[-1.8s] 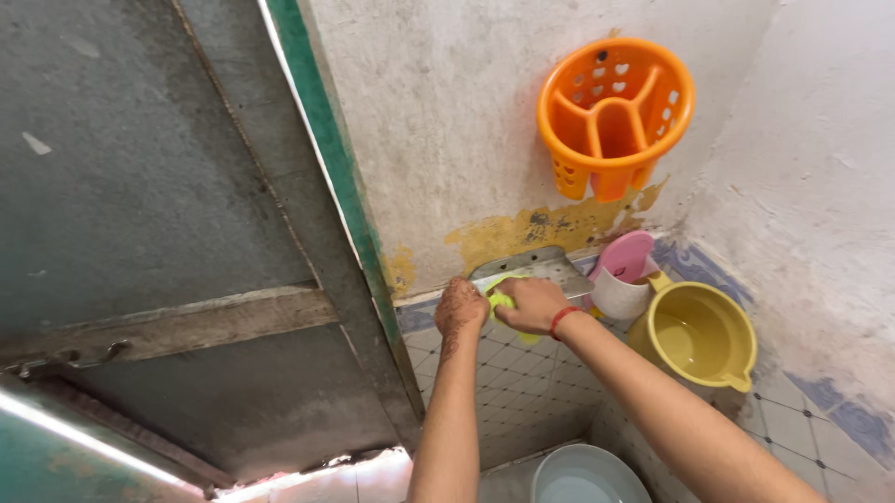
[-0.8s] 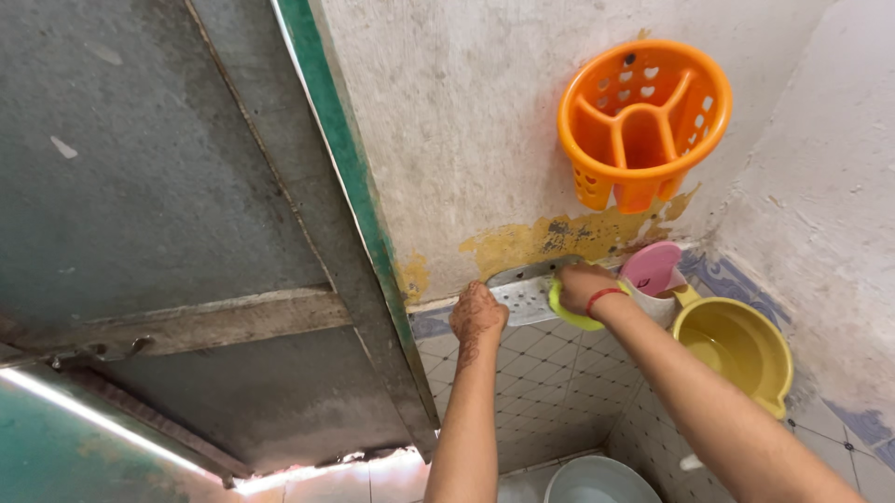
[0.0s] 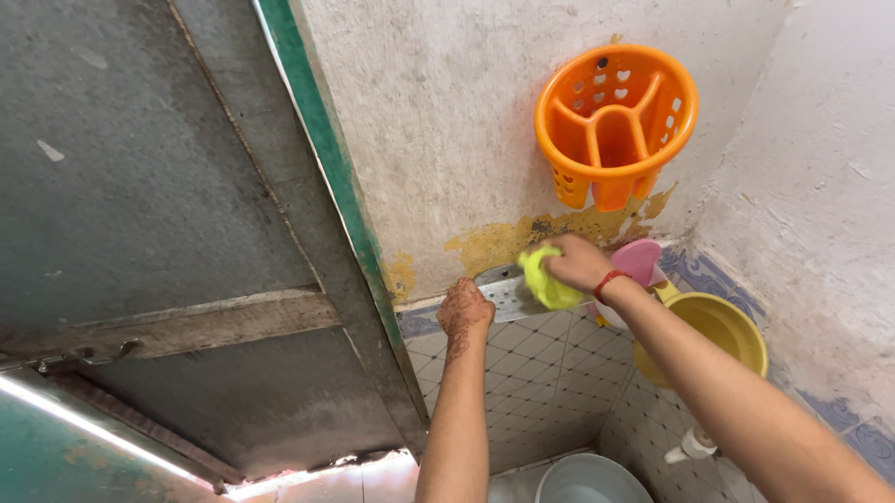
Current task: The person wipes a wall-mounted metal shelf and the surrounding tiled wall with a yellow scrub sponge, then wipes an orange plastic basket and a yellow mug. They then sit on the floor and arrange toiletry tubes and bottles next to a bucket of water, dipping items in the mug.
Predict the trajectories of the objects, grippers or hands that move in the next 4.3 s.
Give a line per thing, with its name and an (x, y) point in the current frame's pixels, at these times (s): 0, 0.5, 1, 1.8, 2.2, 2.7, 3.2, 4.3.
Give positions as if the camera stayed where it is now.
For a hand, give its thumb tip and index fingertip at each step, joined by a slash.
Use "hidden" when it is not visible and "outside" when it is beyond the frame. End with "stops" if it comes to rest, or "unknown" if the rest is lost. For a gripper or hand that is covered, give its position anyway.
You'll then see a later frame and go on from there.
yellow scrub sponge: (547, 279) (509, 294) (552, 275) (528, 295) (523, 291) (569, 247) (516, 264) (535, 284)
left hand: (480, 298)/(474, 292) (488, 301)/(477, 294) (478, 295)/(472, 287) (474, 288)/(473, 288) (485, 280)/(481, 278) (491, 282)/(488, 280) (494, 285)/(497, 281) (496, 284)/(488, 283)
right hand: (548, 264)/(537, 255) (500, 313)/(511, 298) (538, 292)/(543, 283) (522, 299)/(515, 289) (515, 301)/(508, 286) (560, 269)/(559, 251) (501, 281)/(501, 266) (526, 290)/(526, 280)

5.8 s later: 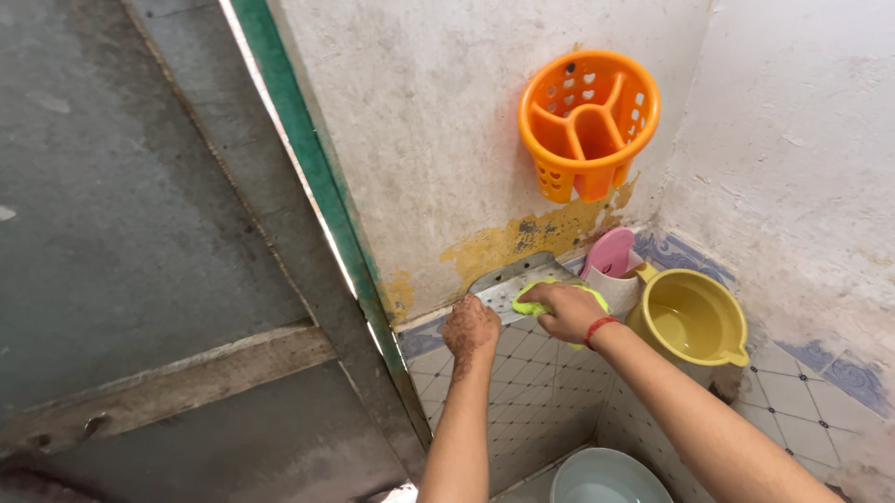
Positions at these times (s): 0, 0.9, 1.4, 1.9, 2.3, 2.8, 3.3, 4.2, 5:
yellow scrub sponge: (540, 300) (576, 327) (514, 315) (539, 299) (506, 338) (490, 329) (526, 313) (534, 287) (502, 303)
left hand: (488, 306)/(477, 306) (471, 297)/(462, 299) (471, 301)/(464, 301) (467, 299)/(459, 301) (468, 300)/(459, 300) (460, 299)/(454, 301) (461, 306)/(452, 303) (459, 304)/(449, 302) (464, 310)/(454, 307)
right hand: (542, 315)/(518, 301) (592, 314)/(591, 292) (536, 294)/(527, 293) (559, 283)/(540, 275) (526, 309)/(514, 309) (506, 312)/(488, 310) (553, 296)/(533, 288) (528, 290)/(522, 275) (508, 310)/(500, 301)

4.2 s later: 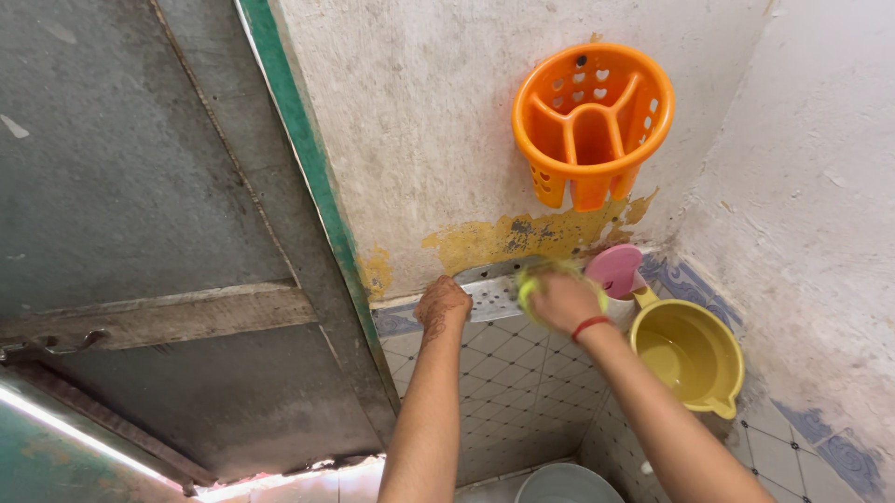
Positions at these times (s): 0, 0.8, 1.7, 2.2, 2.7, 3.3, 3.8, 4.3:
yellow scrub sponge: (538, 289) (503, 300) (609, 298) (649, 332) (658, 346) (484, 277) (487, 302) (504, 299)
right hand: (531, 291)/(528, 275) (508, 308)/(501, 298) (598, 284)/(590, 271) (633, 339)/(627, 314) (647, 354)/(651, 324) (487, 285)/(475, 263) (503, 307)/(485, 294) (507, 307)/(497, 295)

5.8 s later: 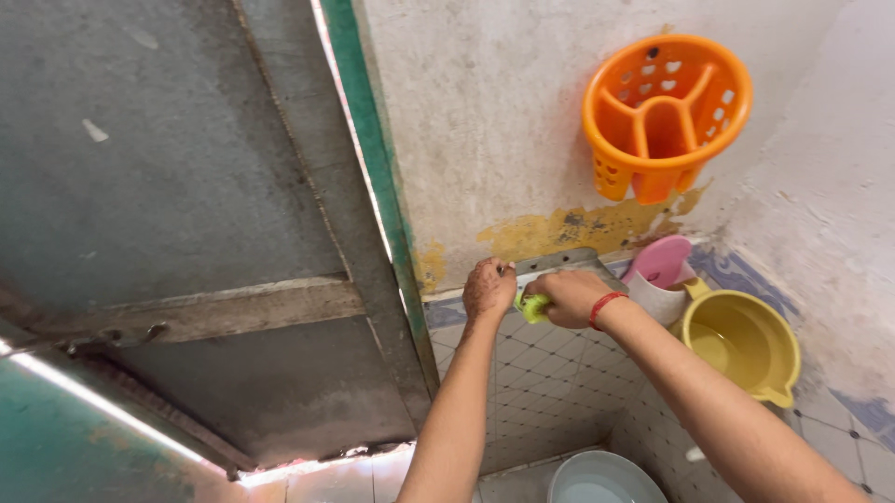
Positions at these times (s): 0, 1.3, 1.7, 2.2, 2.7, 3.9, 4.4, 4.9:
yellow scrub sponge: (533, 305) (608, 289) (596, 281) (608, 289) (617, 296) (598, 269) stops
left hand: (512, 265)/(505, 269) (583, 311)/(565, 288) (584, 314)/(565, 290) (586, 315)/(568, 289) (592, 317)/(575, 295) (598, 321)/(582, 289) (598, 320)/(581, 286) (589, 321)/(574, 288)
right hand: (554, 309)/(534, 302) (599, 286)/(596, 267) (599, 284)/(588, 266) (603, 287)/(596, 263) (611, 290)/(603, 267) (605, 279)/(598, 258) (605, 279)/(594, 257) (601, 280)/(589, 253)

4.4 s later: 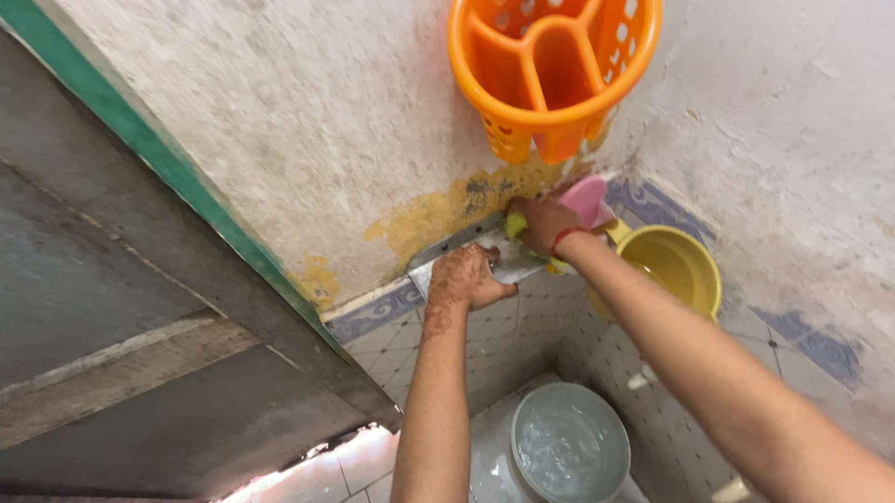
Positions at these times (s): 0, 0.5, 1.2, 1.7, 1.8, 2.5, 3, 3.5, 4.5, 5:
yellow scrub sponge: (519, 226) (514, 229) (519, 240) (504, 227) (516, 237) (549, 246) (537, 250) (556, 247) (586, 229) (524, 253)
left hand: (517, 292)/(498, 252) (508, 295)/(491, 256) (504, 297)/(490, 261) (499, 294)/(482, 254) (500, 294)/(484, 251) (482, 257)/(474, 243) (493, 225)/(504, 222) (501, 225)/(509, 224) (516, 223)/(522, 222) (504, 216)/(508, 216)
right hand: (526, 237)/(513, 211) (521, 238)/(507, 207) (525, 245)/(517, 217) (513, 238)/(506, 211) (515, 241)/(511, 214) (537, 236)/(541, 208) (542, 240)/(574, 225) (556, 240)/(588, 228) (584, 218)/(616, 198) (528, 247)/(558, 232)

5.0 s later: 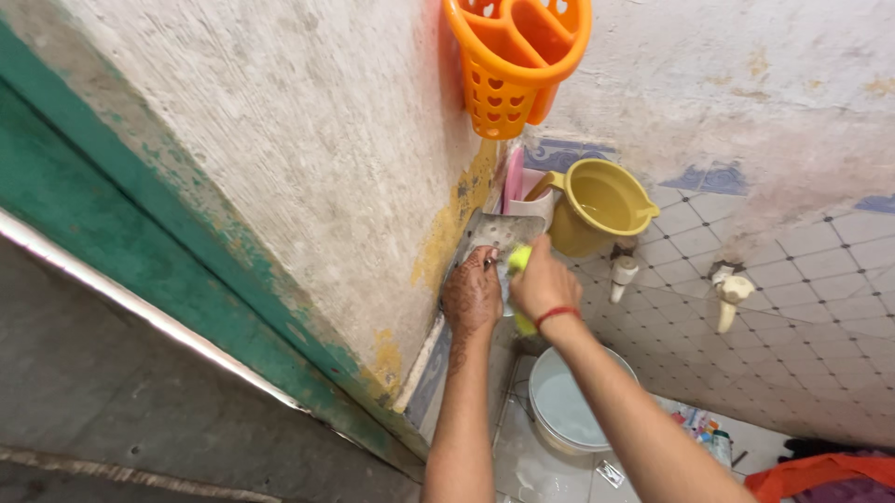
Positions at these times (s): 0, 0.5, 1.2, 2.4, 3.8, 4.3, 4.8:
yellow scrub sponge: (520, 277) (535, 276) (547, 251) (520, 305) (510, 307) (493, 302) (513, 290)
left hand: (494, 255)/(491, 254) (508, 248)/(507, 248) (508, 246)/(507, 244) (505, 257)/(504, 256) (463, 263)/(469, 258) (466, 249)/(475, 243) (466, 242)/(472, 235)
right hand: (523, 270)/(537, 246) (536, 272)/(553, 248) (542, 246)/(560, 226) (524, 298)/(542, 281) (503, 323)/(473, 312) (447, 327)/(447, 321) (475, 323)/(471, 315)

